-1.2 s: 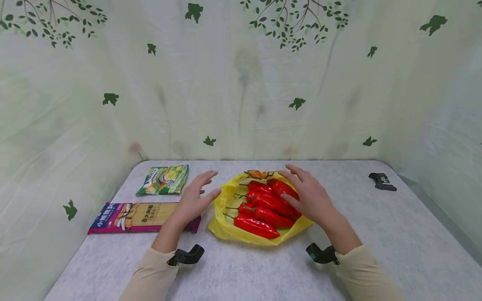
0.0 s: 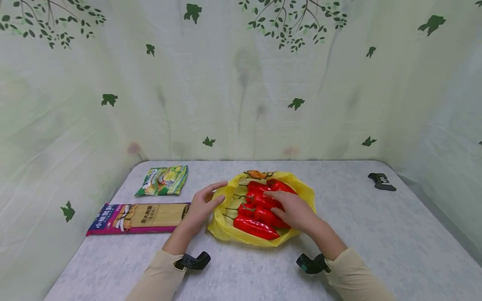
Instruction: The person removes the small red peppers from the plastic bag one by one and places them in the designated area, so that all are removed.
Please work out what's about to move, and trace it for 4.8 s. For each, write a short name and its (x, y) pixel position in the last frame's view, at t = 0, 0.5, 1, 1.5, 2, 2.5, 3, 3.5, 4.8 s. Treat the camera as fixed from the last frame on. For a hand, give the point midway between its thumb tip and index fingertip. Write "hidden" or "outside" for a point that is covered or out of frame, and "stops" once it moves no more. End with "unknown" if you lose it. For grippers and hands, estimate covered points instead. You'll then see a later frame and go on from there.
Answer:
slim red pepper with hooked stem: (267, 201) (267, 201) (269, 202) (271, 191) (278, 183) (288, 172) (308, 167) (320, 170) (324, 187)
right hand: (260, 204) (261, 205) (261, 204) (263, 191) (269, 186) (280, 179) (300, 166) (311, 168) (313, 183)

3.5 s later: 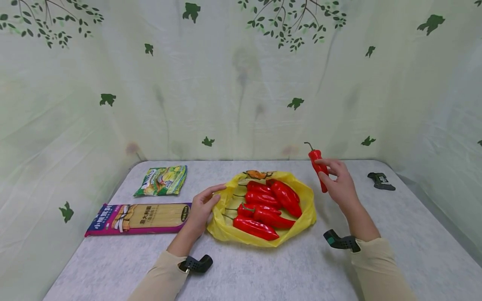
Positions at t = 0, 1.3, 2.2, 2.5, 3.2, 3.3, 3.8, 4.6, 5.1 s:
slim red pepper with hooked stem: (320, 170) (323, 186) stops
right hand: (310, 167) (313, 183) (313, 182) (317, 175) (301, 167) (298, 168) (278, 181) (260, 209) (258, 216)

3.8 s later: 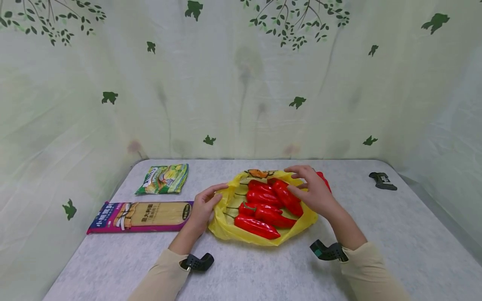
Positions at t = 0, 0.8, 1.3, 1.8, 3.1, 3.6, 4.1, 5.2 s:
plump red pepper: (274, 218) (274, 218) (269, 215) (269, 216) (274, 193) (285, 188) (293, 175) (316, 167)
right hand: (279, 180) (261, 208) (259, 215) (258, 215) (263, 188) (273, 177) (283, 170) (309, 163)

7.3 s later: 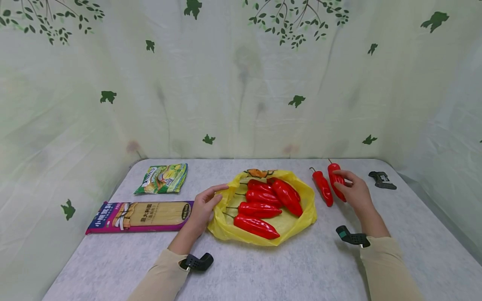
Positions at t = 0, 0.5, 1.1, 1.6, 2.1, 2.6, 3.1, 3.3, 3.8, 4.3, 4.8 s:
right hand: (327, 176) (326, 181) (327, 182) (328, 181) (328, 176) (319, 164) (306, 163) (300, 164) (285, 172) (268, 190) (255, 210)

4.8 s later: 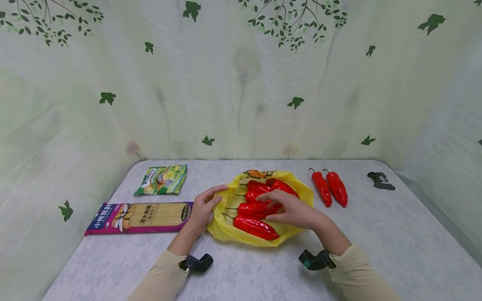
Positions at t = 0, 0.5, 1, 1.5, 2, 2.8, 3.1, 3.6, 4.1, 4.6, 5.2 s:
long red pepper with straight stem: (255, 227) (255, 227) (254, 227) (254, 227) (258, 221) (266, 199) (276, 189) (294, 171) (307, 166) (319, 160) (333, 164)
right hand: (255, 211) (250, 220) (247, 226) (248, 226) (253, 220) (262, 200) (270, 189) (289, 170) (301, 170) (314, 166) (328, 166)

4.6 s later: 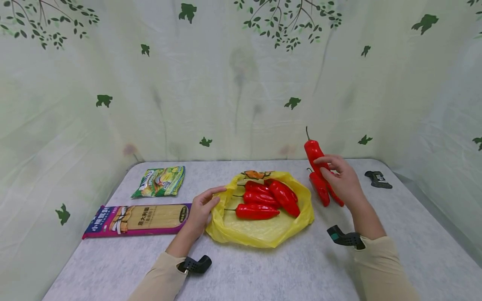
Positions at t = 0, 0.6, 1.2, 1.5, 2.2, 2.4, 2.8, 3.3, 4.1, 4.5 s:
long red pepper with straight stem: (316, 160) (330, 164) (341, 170) (345, 176) (347, 185) stops
right hand: (311, 166) (325, 166) (335, 169) (340, 175) (344, 184) (343, 184) (341, 184) (340, 171) (274, 173) (255, 185)

